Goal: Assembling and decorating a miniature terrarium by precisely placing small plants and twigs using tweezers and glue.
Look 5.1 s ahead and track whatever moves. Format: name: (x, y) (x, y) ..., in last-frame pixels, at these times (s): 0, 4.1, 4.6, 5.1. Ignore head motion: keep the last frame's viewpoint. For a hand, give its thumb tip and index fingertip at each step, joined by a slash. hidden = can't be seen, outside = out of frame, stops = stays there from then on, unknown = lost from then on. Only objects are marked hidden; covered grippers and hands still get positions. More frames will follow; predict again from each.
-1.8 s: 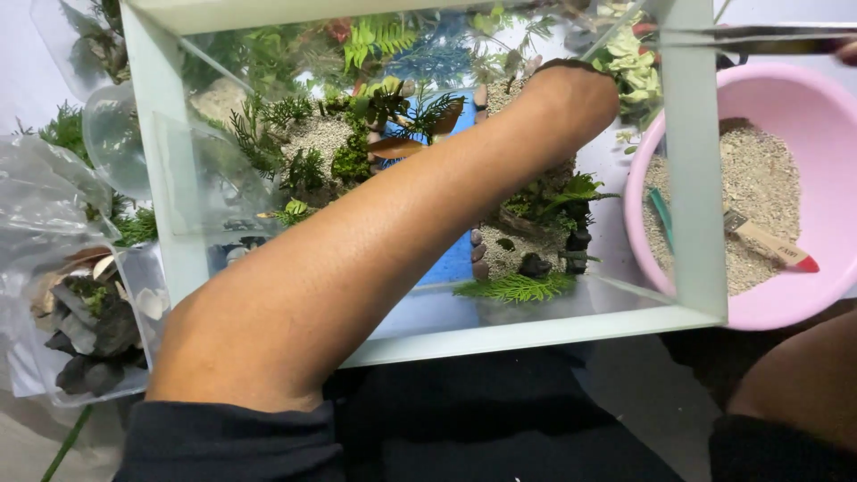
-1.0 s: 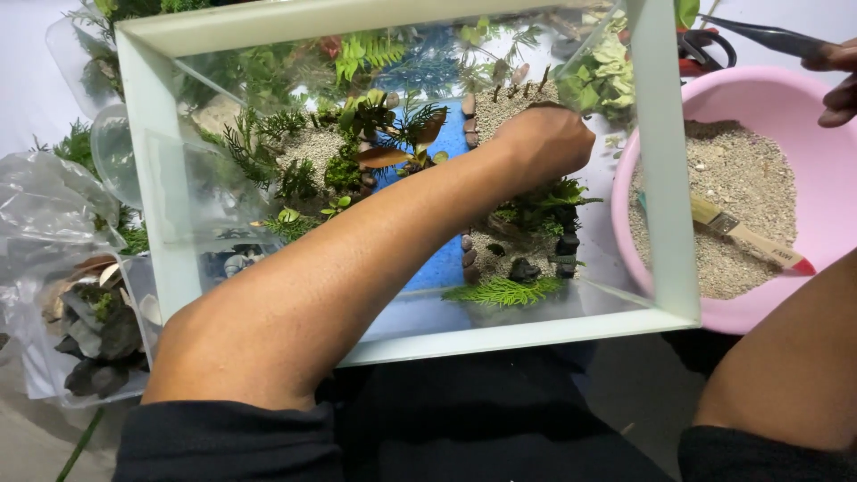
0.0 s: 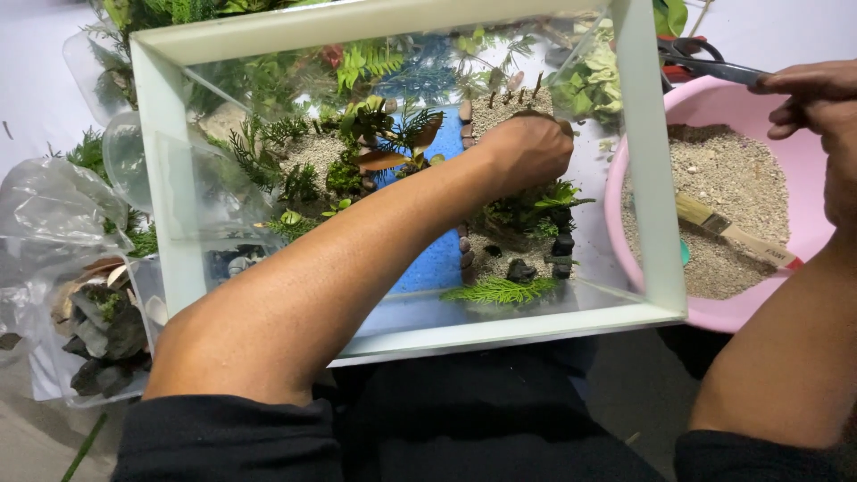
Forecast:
left hand: (545, 151)/(522, 152) (179, 172)/(178, 153) (170, 143)/(173, 160) (169, 154)/(164, 135)

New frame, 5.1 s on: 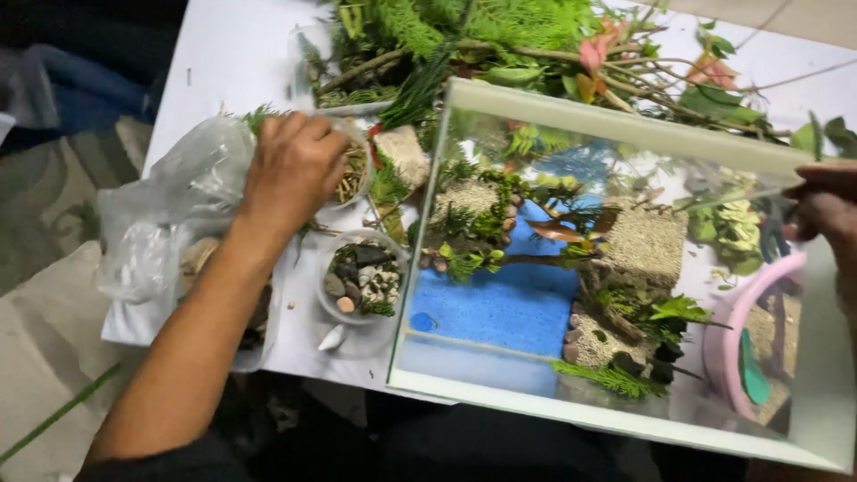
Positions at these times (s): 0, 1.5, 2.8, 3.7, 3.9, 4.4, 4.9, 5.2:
thin short brown twig: hidden (850, 197) (796, 177) (774, 215) (777, 214) stops
small dark green sprig: hidden outside (782, 192) (783, 212) (779, 208) stops
left hand: (348, 162)/(350, 145) (821, 214)/outside (786, 191)/(840, 166) (780, 211)/(820, 197) (778, 209)/(814, 192) (778, 212)/(799, 203) (777, 217)/(802, 208) (784, 218)/(802, 210)
right hand: (806, 215)/(797, 174) (848, 208)/outside (828, 214)/(798, 179) (768, 225)/(834, 215) (768, 216)/(810, 200) (780, 209)/(798, 201) (786, 213)/(808, 205) (777, 216)/(803, 203)

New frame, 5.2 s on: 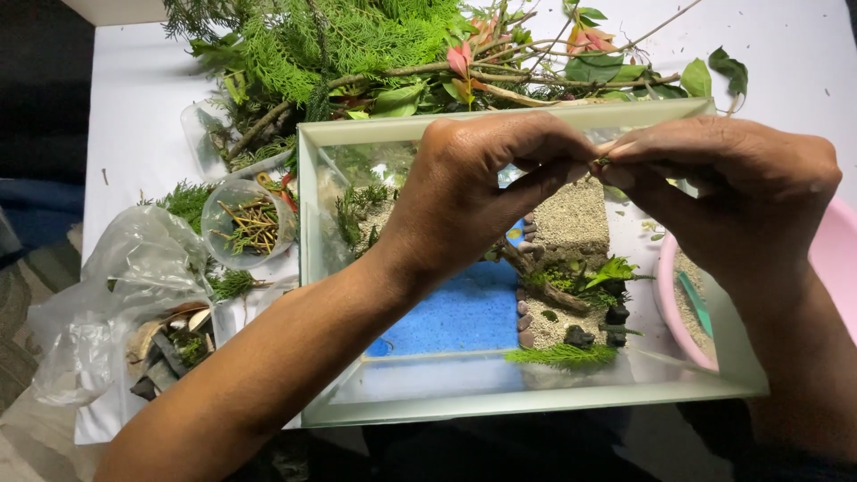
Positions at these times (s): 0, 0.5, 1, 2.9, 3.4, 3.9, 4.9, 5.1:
small white glue bottle: hidden hidden hidden hidden (265, 395) (279, 389) (295, 398) (294, 384)
thin short brown twig: (595, 165) (594, 163) (594, 164) hidden hidden (654, 209) (605, 227) (594, 230)
left hand: (586, 170)/(590, 160) (585, 174)/(591, 158) (587, 173)/(593, 159) (529, 193)/(508, 138) (251, 431)/(222, 417) (271, 397)/(274, 377) (301, 394)/(297, 381) (319, 398)/(292, 377)

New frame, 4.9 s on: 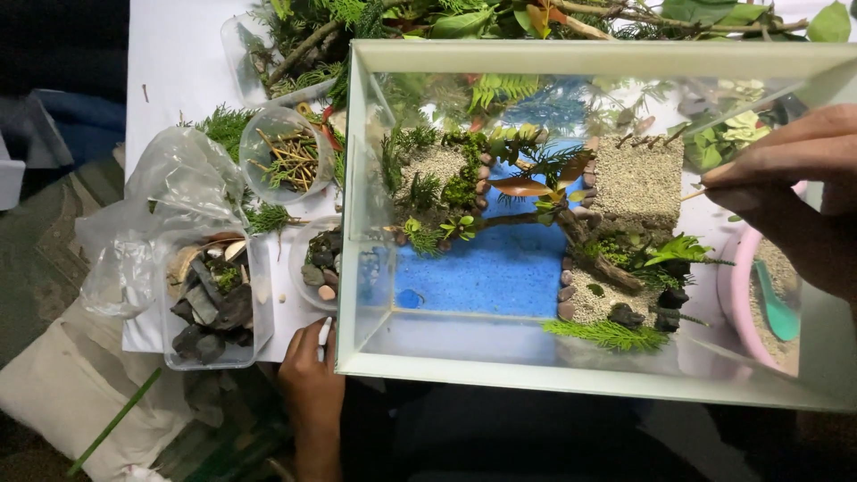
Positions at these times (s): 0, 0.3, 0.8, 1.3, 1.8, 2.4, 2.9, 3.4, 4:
small white glue bottle: (324, 335) (324, 321) (315, 356) (240, 423) (612, 201) (656, 180) (673, 127) (728, 134) (691, 142)
thin short brown twig: (694, 194) (684, 196) (675, 186) (686, 180) (744, 129) (727, 104) hidden hidden hidden
left hand: (330, 331)/(327, 318) (347, 337)/(322, 314) (332, 337)/(300, 324) (226, 403)/(274, 378) (687, 145)/(736, 56) (757, 97)/(747, 114) outside/(763, 30) outside/(844, 28) outside/(672, 16)
right hand: (725, 191)/(718, 178) (710, 194)/(710, 182) (698, 185)/(707, 170) (701, 177)/(709, 159) (775, 118)/(804, 101) (738, 104)/(767, 77) (690, 186)/(714, 125) (691, 188)/(706, 104) (713, 171)/(738, 99)

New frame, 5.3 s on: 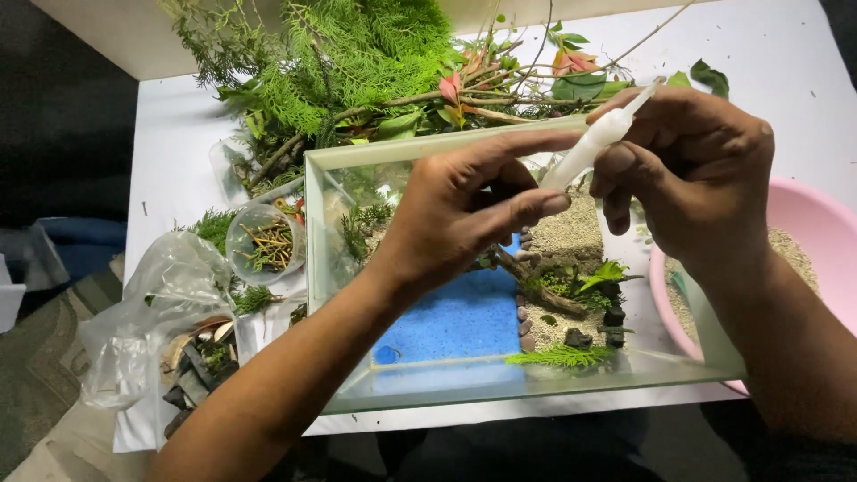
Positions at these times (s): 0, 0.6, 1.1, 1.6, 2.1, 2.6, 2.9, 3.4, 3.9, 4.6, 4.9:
small white glue bottle: (587, 150) (531, 125) (530, 147) (522, 150) (529, 139) (545, 135) (550, 134) (560, 135) stops
small dark green sprig: hidden hidden (633, 168) (620, 160) stops
left hand: (561, 206)/(572, 137) (505, 159)/(511, 117) (461, 150)/(488, 124) (455, 158)/(479, 138) (468, 116)/(478, 123) (487, 114)/(498, 107) (491, 115)/(501, 109) (506, 109)/(513, 105) stops
right hand: (601, 154)/(599, 120) (621, 139)/(615, 115) (644, 177)/(632, 158) (633, 172)/(628, 148) (628, 174)/(634, 144) (632, 172)/(636, 146) stops

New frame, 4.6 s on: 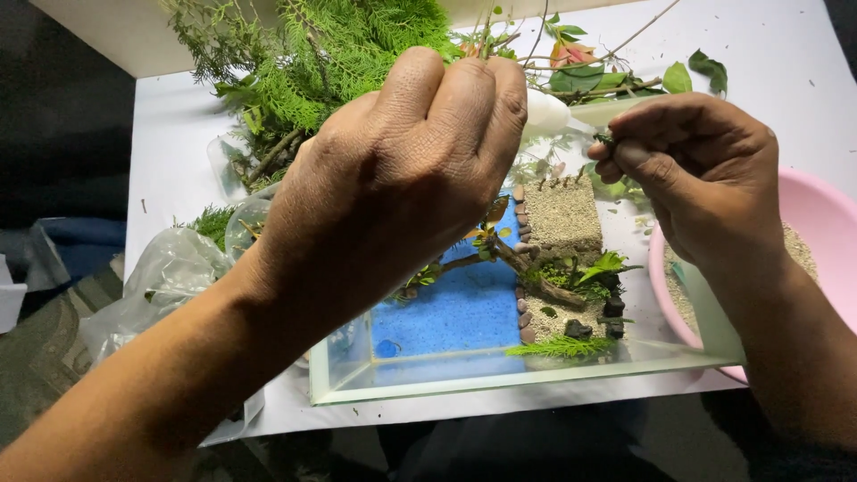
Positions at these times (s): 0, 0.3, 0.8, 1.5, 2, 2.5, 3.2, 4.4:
small white glue bottle: (537, 112) (536, 114) (535, 113) (534, 111) (470, 117) (469, 111) (459, 73) (517, 122)
small dark green sprig: (604, 139) (603, 139) (601, 138) (600, 137) (604, 100) (570, 153) (529, 213) (591, 72)
left hand: (478, 88)/(489, 78) (480, 87)/(488, 77) (479, 85)/(486, 81) (474, 81)/(486, 66) (456, 151)/(475, 128) (456, 152)/(480, 126) (452, 129)/(481, 96) (534, 177)/(552, 128)
right hand: (620, 150)/(620, 125) (618, 150)/(620, 127) (618, 152)/(617, 127) (616, 151)/(617, 125) (609, 137)/(627, 118) (591, 169)/(607, 122) (548, 251)/(578, 216) (606, 98)/(654, 95)

